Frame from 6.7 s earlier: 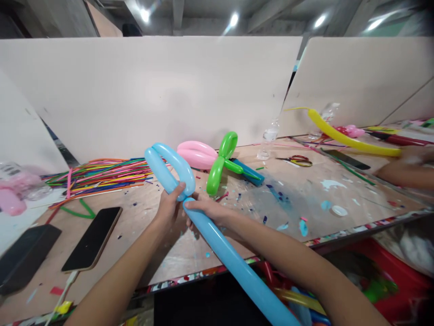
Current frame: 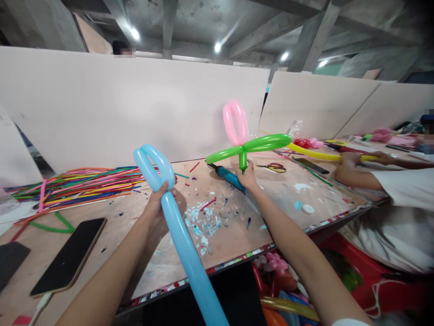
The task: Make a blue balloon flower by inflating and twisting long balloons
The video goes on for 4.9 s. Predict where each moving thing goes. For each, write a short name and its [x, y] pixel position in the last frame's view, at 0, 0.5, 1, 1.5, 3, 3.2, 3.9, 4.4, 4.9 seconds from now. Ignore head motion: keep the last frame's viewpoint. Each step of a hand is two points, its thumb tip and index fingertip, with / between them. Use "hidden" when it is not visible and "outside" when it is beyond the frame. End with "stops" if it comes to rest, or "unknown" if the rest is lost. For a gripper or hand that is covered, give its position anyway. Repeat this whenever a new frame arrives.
light blue long balloon: [168, 201] [181, 192] [190, 198] [193, 201] [190, 189] [194, 188] [190, 176] [197, 179] [170, 178]
pink and green balloon flower: [242, 145] [235, 151] stops
left hand: [171, 183]/[175, 184] [181, 174]/[176, 173] [189, 182]/[188, 185] [191, 184]/[189, 189] [177, 181]/[169, 178] [183, 189]/[180, 183] [189, 198]/[190, 199] [188, 201]/[190, 199] [183, 194]/[185, 184]
right hand: [237, 169]/[247, 159] [202, 176]/[188, 189] [193, 190]/[190, 208] [192, 193]/[191, 208] unknown

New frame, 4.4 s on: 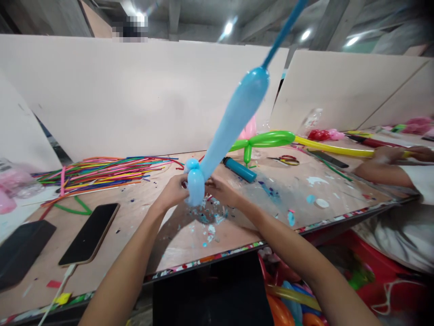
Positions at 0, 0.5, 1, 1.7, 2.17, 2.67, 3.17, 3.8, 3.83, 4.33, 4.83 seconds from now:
light blue long balloon: [205, 168] [178, 166] [172, 164] [190, 163] [209, 173] [208, 172] [208, 174] [201, 185] [201, 187] [202, 182] [207, 179]
left hand: [195, 190]/[198, 188] [190, 182]/[193, 173] [184, 178]/[188, 170] [195, 183]/[194, 178] [194, 189]/[196, 173] [193, 188]/[197, 174] [196, 187]/[201, 174] [198, 194]/[202, 199] [199, 195]/[201, 200] [201, 184]/[202, 185] [201, 184]/[203, 180]
right hand: [202, 187]/[200, 183] [203, 188]/[201, 176] [202, 186]/[193, 176] [197, 190]/[196, 181] [215, 168]/[214, 171] [211, 169]/[209, 176] [211, 169]/[209, 177] [207, 189]/[205, 179] [206, 190]/[204, 179] [212, 183]/[215, 171] [209, 177]/[210, 170]

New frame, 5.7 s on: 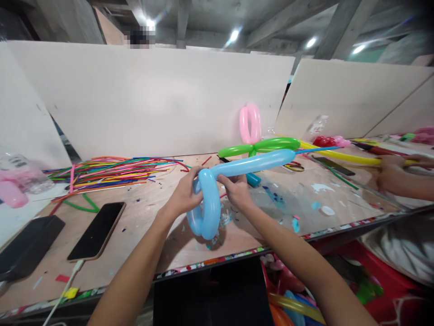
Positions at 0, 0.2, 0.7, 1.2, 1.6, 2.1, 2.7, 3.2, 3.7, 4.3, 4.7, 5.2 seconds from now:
light blue long balloon: [210, 181] [209, 183] [212, 178] [227, 179] [222, 180] [221, 171] [195, 164] [175, 157] [178, 158] [188, 145] [190, 145] [185, 148]
left hand: [206, 190]/[209, 170] [206, 191]/[210, 176] [201, 181]/[206, 172] unknown
right hand: [217, 175]/[222, 171] [218, 175]/[223, 171] [222, 171]/[227, 165] [239, 165]/[234, 160] [230, 165]/[229, 157] [237, 163]/[240, 154] [209, 190]/[203, 176] [206, 185]/[201, 199] [205, 186]/[202, 192] [211, 178]/[204, 188] [214, 175]/[205, 190] [209, 181]/[207, 187]

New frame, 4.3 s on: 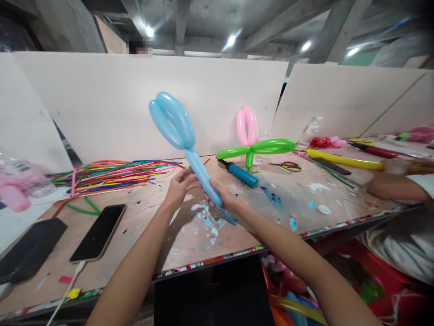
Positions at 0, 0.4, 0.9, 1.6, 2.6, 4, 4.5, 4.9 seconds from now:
light blue long balloon: [186, 148] [188, 148] [183, 151] [182, 168] [196, 177] [196, 179] [198, 173] [199, 170]
left hand: [197, 175]/[196, 168] [196, 175]/[195, 167] [195, 174]/[194, 168] [178, 176]/[169, 161] [191, 168]/[191, 168] [197, 181]/[195, 170] [205, 187]/[200, 175] [208, 189]/[200, 173]
right hand: [209, 180]/[202, 189] [212, 176]/[204, 191] [207, 182]/[205, 188] [216, 184]/[217, 184] [206, 189]/[207, 177] [209, 184]/[212, 165] [204, 191]/[219, 164] [203, 190]/[216, 164]

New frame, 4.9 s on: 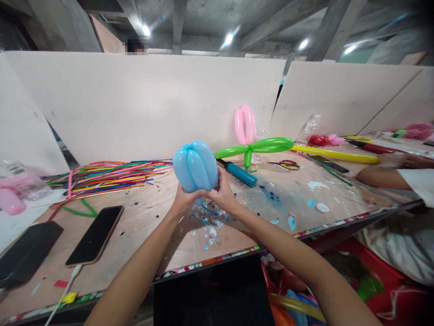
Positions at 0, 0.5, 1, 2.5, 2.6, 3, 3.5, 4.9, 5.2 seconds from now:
light blue long balloon: [196, 170] [191, 169] [196, 168] [224, 158] [230, 156] [225, 160] [199, 183] [176, 144] [158, 154]
right hand: [201, 190]/[214, 164] [202, 194]/[213, 162] [201, 196]/[210, 166] [232, 164]/[243, 151] unknown

